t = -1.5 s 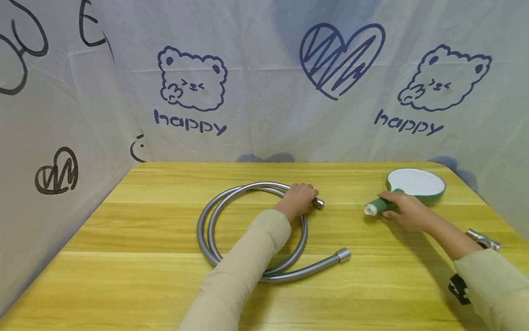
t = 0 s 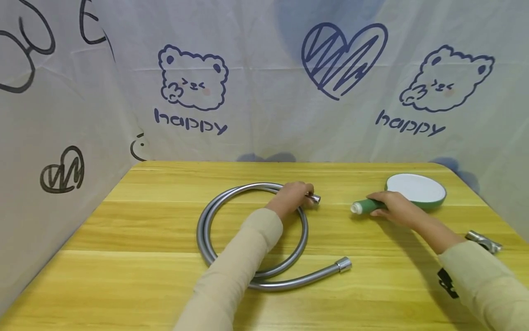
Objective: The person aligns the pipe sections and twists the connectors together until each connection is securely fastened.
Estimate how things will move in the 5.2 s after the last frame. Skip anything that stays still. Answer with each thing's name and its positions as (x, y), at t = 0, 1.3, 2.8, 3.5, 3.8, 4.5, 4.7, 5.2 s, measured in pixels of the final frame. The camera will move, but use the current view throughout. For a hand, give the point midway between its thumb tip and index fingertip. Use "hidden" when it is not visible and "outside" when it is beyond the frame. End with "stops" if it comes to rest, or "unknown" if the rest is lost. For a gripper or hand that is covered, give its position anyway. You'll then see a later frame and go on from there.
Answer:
green and white shower head: (408, 191) (406, 200) (399, 205) stops
right hand: (361, 204) (348, 205) (335, 202) (333, 200) (333, 198) (331, 196) stops

